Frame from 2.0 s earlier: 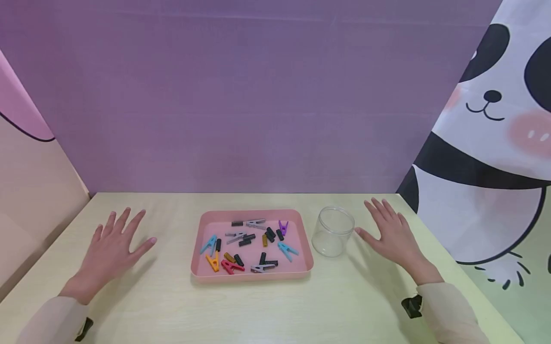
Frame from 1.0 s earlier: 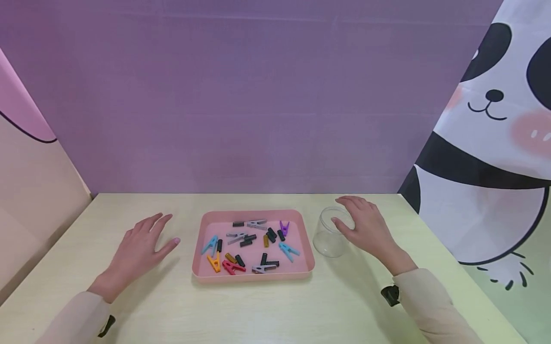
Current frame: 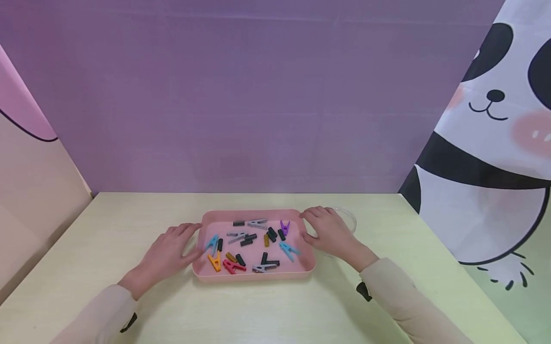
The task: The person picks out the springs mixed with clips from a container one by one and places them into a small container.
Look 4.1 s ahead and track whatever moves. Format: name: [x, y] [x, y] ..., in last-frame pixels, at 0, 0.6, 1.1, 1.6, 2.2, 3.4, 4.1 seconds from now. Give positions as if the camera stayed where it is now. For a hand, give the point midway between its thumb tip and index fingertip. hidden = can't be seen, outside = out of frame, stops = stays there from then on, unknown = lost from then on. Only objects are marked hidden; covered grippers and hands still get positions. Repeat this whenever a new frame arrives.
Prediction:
black spring: [282, 235] [282, 235] [282, 235] [282, 235] [281, 235] [284, 220] [304, 208]
right hand: [311, 223] [298, 226] [294, 230] [293, 231] [292, 233] [294, 221] [315, 208]

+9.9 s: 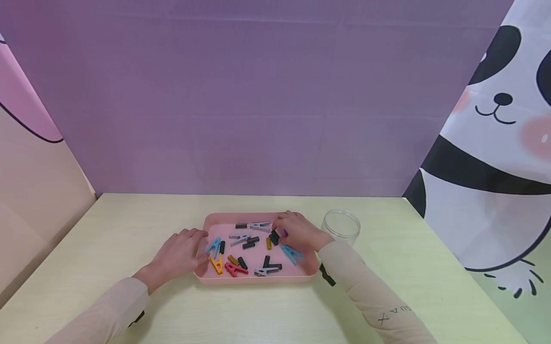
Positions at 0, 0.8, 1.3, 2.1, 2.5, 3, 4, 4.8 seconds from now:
black spring: [275, 234] [279, 228] [292, 221] [325, 215] [334, 219] [336, 222] [330, 254] [330, 254]
right hand: [288, 235] [291, 227] [303, 222] [336, 215] [344, 218] [346, 221] [345, 221] [327, 218]

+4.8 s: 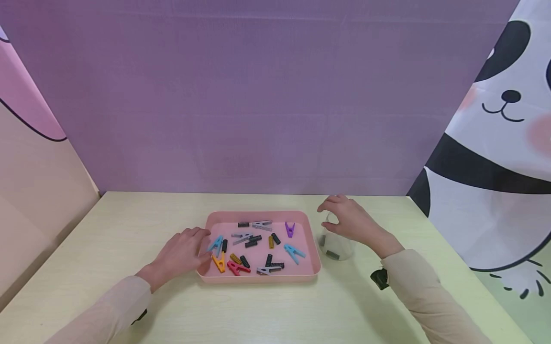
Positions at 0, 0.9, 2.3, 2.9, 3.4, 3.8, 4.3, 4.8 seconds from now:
black spring: [275, 239] [275, 239] [275, 239] [276, 238] [277, 232] [285, 224] [310, 215] [330, 215]
right hand: [330, 217] [301, 236] [286, 237] [285, 237] [286, 233] [296, 225] [320, 215] [339, 214]

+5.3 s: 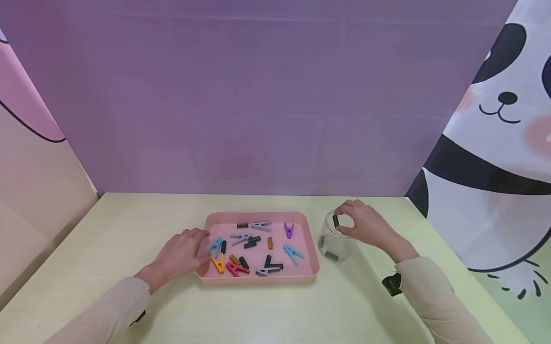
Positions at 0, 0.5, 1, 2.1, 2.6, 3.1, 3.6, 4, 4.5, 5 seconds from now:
black spring: [336, 221] [336, 222] [347, 251] stops
right hand: [345, 220] [345, 221] [345, 221] [327, 217] [308, 228] [295, 236] [287, 240] stops

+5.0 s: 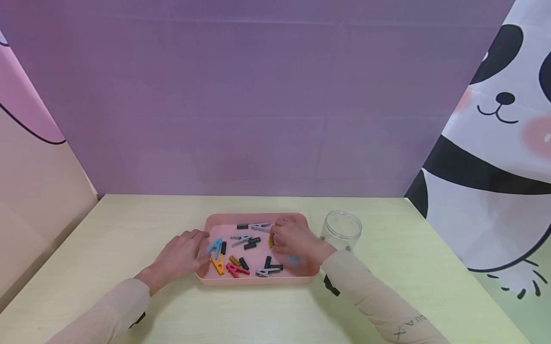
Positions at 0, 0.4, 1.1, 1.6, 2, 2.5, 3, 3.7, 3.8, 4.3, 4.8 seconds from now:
gold spring: [271, 242] [278, 236] [299, 223] [318, 215] [332, 216] [336, 221] [327, 240] [327, 240] [327, 240] [327, 240] hidden
right hand: [283, 242] [289, 237] [309, 224] [328, 217] [342, 217] [345, 221] [345, 220] [343, 216] [342, 214] [324, 222] [310, 240]

